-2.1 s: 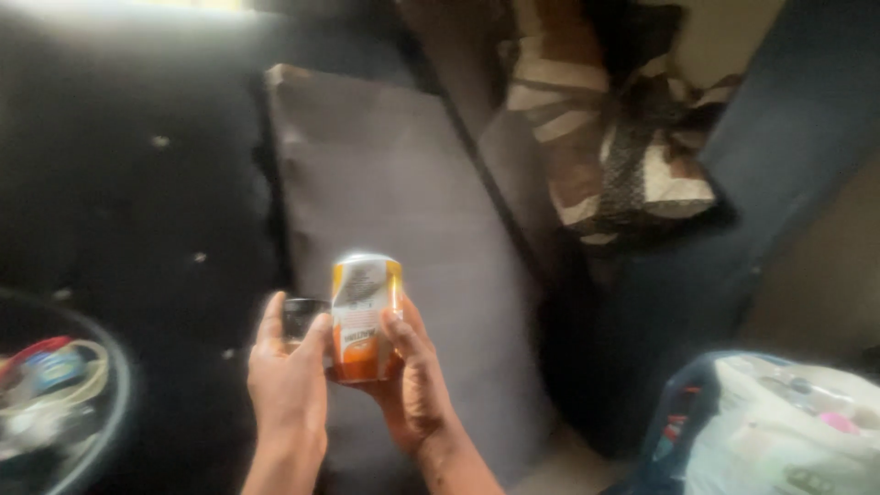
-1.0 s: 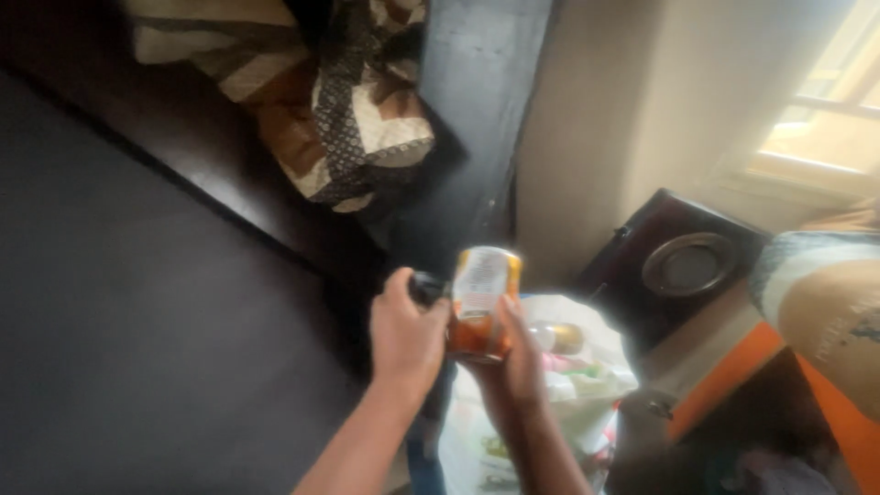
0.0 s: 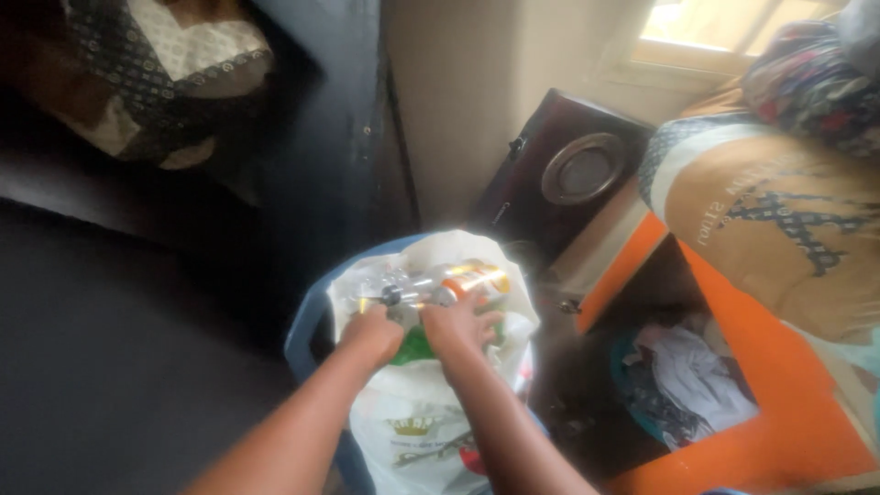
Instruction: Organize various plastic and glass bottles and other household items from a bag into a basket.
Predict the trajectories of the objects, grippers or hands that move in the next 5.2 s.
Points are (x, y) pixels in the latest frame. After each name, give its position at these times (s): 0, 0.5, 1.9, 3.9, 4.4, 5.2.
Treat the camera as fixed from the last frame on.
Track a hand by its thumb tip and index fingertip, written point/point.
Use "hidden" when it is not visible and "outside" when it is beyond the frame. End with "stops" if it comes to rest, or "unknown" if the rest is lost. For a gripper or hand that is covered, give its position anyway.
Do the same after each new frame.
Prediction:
orange and silver drink can: (472, 286) (464, 303) hidden hidden hidden hidden
left hand: (393, 324)/(389, 308) (340, 315)/(332, 295) unknown
right hand: (424, 307)/(485, 286) (360, 290)/(408, 253) unknown

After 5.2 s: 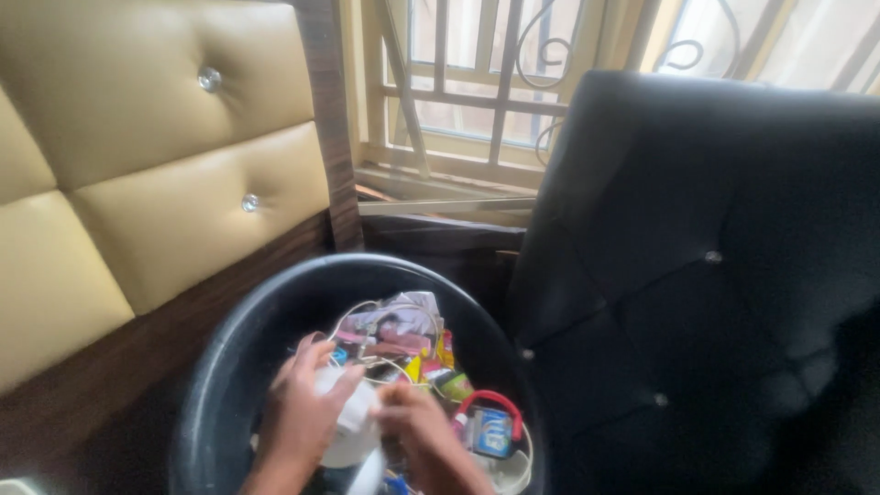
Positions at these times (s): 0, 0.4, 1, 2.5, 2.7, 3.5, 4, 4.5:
white oval plastic soap case: (349, 417) (365, 398) (406, 422) (368, 405) (326, 414) outside outside outside
left hand: (359, 377)/(327, 346) (389, 445)/(313, 342) (401, 410)/(391, 386) (366, 386)/(328, 359) (304, 389)/(291, 362) outside outside outside/(44, 492)
right hand: (371, 421)/(369, 409) (405, 383)/(390, 381) (470, 363)/(434, 369) (387, 370)/(429, 327) (336, 386)/(380, 340) outside/(107, 456) outside outside

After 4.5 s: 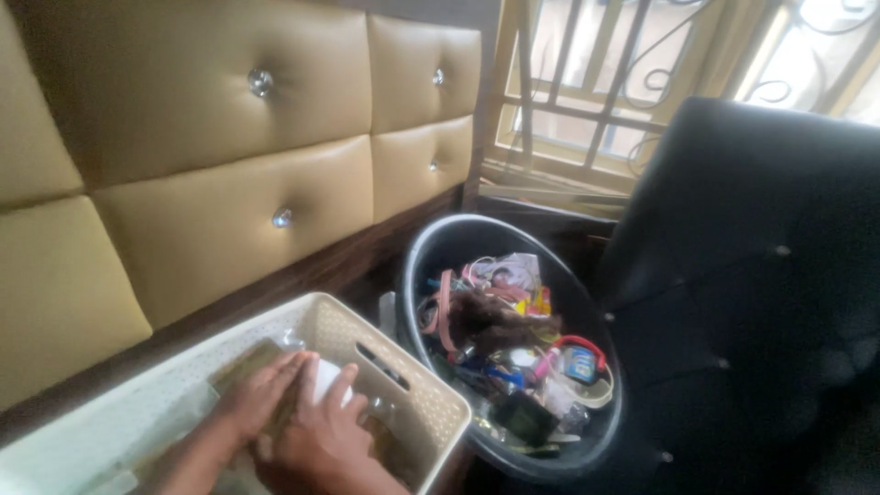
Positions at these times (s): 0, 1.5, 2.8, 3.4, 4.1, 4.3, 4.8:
white oval plastic soap case: (325, 392) (346, 425) hidden hidden hidden hidden hidden
dark brown clump of hair: (495, 325) (495, 325) (495, 325) (495, 325) (444, 336) (445, 325) (442, 248)
left hand: (296, 364)/(304, 356) (306, 428)/(311, 406) (428, 317)/(408, 318) (461, 333)/(449, 333) (423, 320)/(414, 295) (423, 315)/(410, 289) (416, 251)/(424, 249)
right hand: (253, 444)/(318, 360) (287, 482)/(308, 407) (419, 356)/(439, 317) (520, 381)/(517, 363) (449, 368)/(444, 348) (455, 335)/(449, 325) (468, 243)/(461, 221)

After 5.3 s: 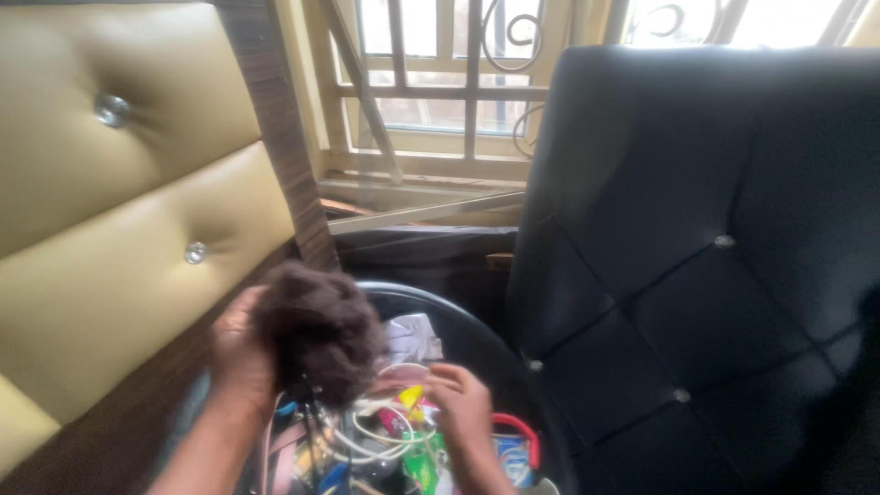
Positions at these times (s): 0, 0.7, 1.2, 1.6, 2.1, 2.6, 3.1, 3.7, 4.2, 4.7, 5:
dark brown clump of hair: (319, 334) (410, 321) (488, 285) (395, 351) (343, 371) (397, 420) (383, 401) (364, 406) (359, 409) (346, 373) (340, 342)
clear glass bottle with dark lettering: hidden hidden hidden hidden hidden hidden hidden hidden (342, 494) (350, 452) (345, 431)
left hand: (280, 294)/(292, 289) (367, 412)/(375, 377) (280, 402)/(274, 386) (351, 316)/(364, 328) (346, 378)/(343, 368) (391, 408)/(372, 403) (368, 413)/(354, 383) (331, 433)/(324, 413) (329, 435)/(321, 417) (347, 395)/(347, 390) (344, 362)/(353, 361)
right hand: (429, 385)/(429, 367) (424, 327)/(408, 313) (487, 297)/(473, 279) (395, 350)/(412, 328) (438, 395)/(433, 390) (417, 465)/(418, 470) (385, 459)/(409, 445) (396, 466)/(399, 463) (374, 463)/(371, 474) (387, 419)/(371, 443) (380, 403)/(352, 428)

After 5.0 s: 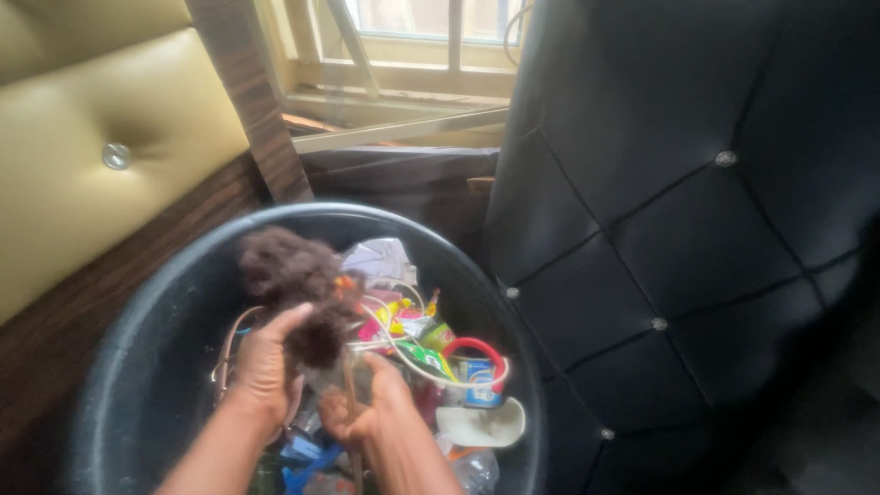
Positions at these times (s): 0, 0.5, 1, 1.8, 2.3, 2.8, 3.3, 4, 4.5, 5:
dark brown clump of hair: (303, 289) (307, 251) (330, 216) (318, 195) (99, 196) outside hidden outside outside hidden
clear glass bottle with dark lettering: (330, 385) (350, 378) (292, 464) hidden hidden hidden hidden hidden hidden hidden
left hand: (315, 312)/(329, 310) (289, 247)/(281, 251) (300, 193)/(312, 215) (295, 167)/(312, 194) (93, 201)/(139, 178) outside unknown
right hand: (368, 354)/(337, 381) (390, 374)/(364, 405) (395, 322)/(443, 319) (222, 406)/(291, 306) (87, 375)/(229, 266) unknown

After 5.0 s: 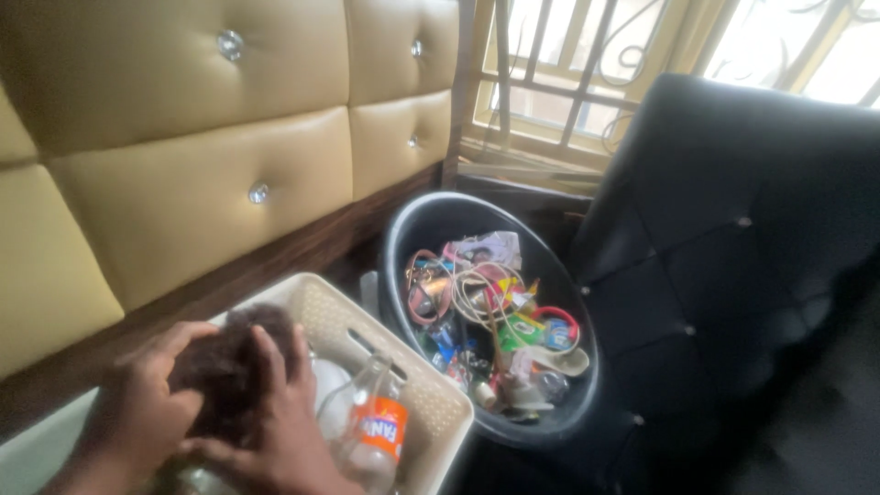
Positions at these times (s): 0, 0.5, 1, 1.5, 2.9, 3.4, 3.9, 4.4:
dark brown clump of hair: (234, 374) (265, 333) (252, 353) (347, 384) outside outside hidden hidden
left hand: (188, 381)/(209, 326) (190, 354)/(193, 306) (237, 276)/(266, 299) (353, 282)/(356, 292) outside outside unknown
right hand: (191, 455)/(266, 327) (284, 347)/(297, 313) (257, 353)/(264, 336) (378, 323)/(366, 293) outside outside unknown

